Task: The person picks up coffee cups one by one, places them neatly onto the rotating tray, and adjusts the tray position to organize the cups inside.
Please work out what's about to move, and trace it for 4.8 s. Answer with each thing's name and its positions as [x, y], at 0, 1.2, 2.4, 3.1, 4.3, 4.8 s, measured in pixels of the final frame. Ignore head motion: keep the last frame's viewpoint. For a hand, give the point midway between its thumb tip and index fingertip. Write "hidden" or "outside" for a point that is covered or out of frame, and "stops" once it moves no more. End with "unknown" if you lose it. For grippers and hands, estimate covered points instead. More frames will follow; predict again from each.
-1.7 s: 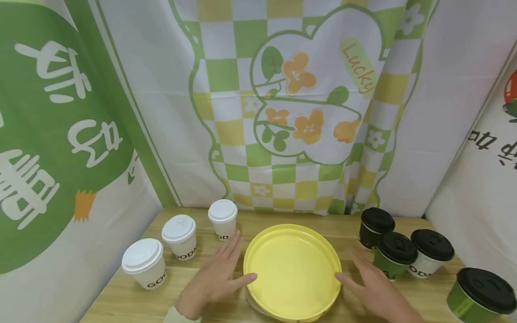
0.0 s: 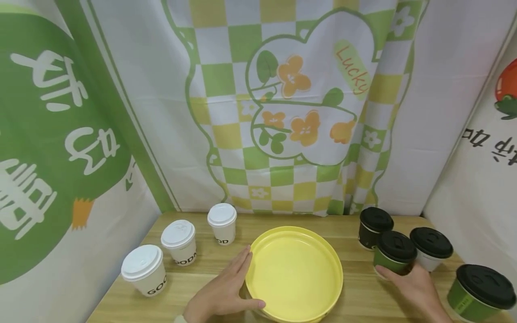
green lettered cup with black lid: [394, 254] [354, 242] [268, 261] [263, 267] [261, 264] [261, 259]
right hand: [376, 254] [338, 246] [255, 263] [250, 270] [337, 250] [362, 248]

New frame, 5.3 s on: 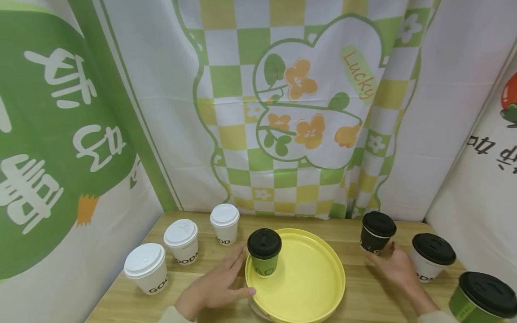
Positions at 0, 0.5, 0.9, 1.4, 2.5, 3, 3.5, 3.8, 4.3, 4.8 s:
green lettered cup with black lid: [264, 252] [266, 247] [269, 243] stops
black cup with black lid: [376, 232] [377, 233] [376, 230] [374, 230] [330, 240] [297, 257] [274, 269] [269, 271] stops
right hand: [370, 243] [362, 234] [362, 231] [360, 230] [313, 240] [279, 258] [259, 269] [254, 271] [252, 271] [262, 273]

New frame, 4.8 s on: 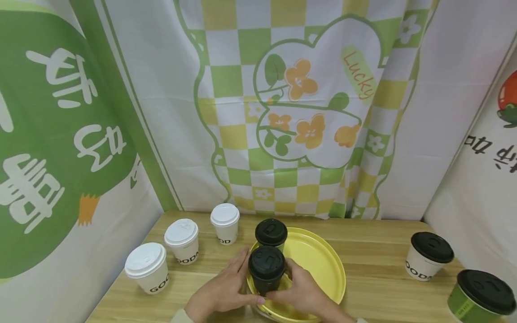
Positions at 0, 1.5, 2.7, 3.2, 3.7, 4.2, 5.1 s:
green lettered cup with black lid: [271, 238] [279, 235] [292, 235] stops
black cup with black lid: [267, 270] [264, 261] [266, 249] [267, 244] stops
white cup with black lid: [427, 256] [427, 256] [428, 255] [417, 249] [381, 241] [341, 246] [284, 271]
right hand: [263, 272] [414, 279] [409, 256] [400, 247] [362, 241] [325, 246] [269, 270]

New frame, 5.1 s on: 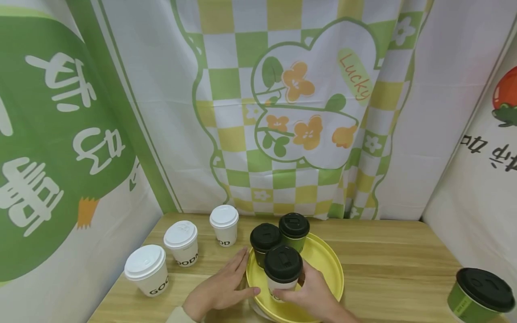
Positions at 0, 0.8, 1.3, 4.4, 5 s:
green lettered cup with black lid: [294, 233] [294, 233] [294, 233] [314, 240] [315, 238]
black cup with black lid: [265, 244] [265, 244] [265, 244] [283, 234] [283, 231]
white cup with black lid: [283, 272] [272, 277] [270, 277] [264, 257] [263, 255]
green striped cup with black lid: [479, 295] [479, 295] [479, 295] hidden [383, 262]
right hand: [268, 271] [257, 275] [273, 278] unknown

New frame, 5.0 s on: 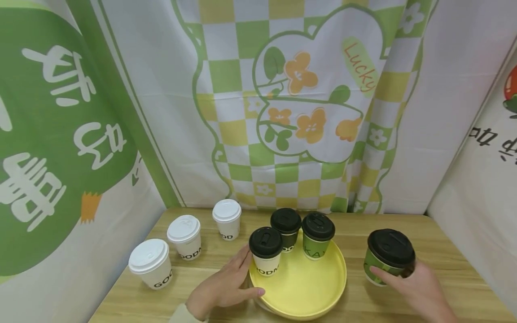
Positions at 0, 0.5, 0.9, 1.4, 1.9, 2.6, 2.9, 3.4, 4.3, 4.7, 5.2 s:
green lettered cup with black lid: [317, 236] [317, 236] [317, 236] [317, 236] [317, 236] [317, 236] [317, 236] [317, 236] [322, 236] [323, 238] [328, 242]
black cup with black lid: [286, 229] [286, 229] [286, 229] [286, 229] [286, 229] [286, 229] [286, 229] [286, 229] [289, 224] [292, 224] [297, 223]
white cup with black lid: [267, 251] [267, 251] [267, 251] [267, 251] [267, 251] [267, 251] [267, 251] [267, 251] [265, 247] [266, 245] [269, 240]
green striped cup with black lid: [387, 257] [339, 256] [313, 258] [301, 258] stops
right hand: [371, 257] [323, 256] [298, 260] [285, 259] [284, 258] [288, 266] [307, 266] [327, 262] [324, 267] [322, 268] [319, 271]

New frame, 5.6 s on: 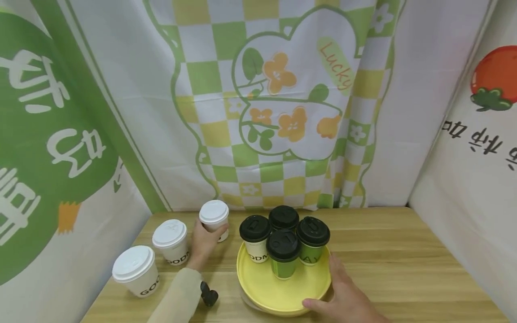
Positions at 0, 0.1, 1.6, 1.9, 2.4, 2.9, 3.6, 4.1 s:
green lettered cup with black lid: [313, 240] [313, 240] [315, 245] [316, 248] stops
black cup with black lid: [284, 221] [284, 221] [290, 221] [294, 222] stops
white cup with black lid: [256, 239] [255, 238] [260, 235] [263, 231] [265, 228] stops
white cup with white lid: [215, 220] [216, 221] [231, 244] [239, 244] [245, 246] [249, 252] stops
left hand: [212, 217] [213, 218] [228, 239] [235, 240] [241, 242] [244, 247] [232, 251] [177, 252]
right hand: [306, 268] [309, 265] [306, 262] [302, 265] [303, 267] [303, 268] [307, 268] [318, 259]

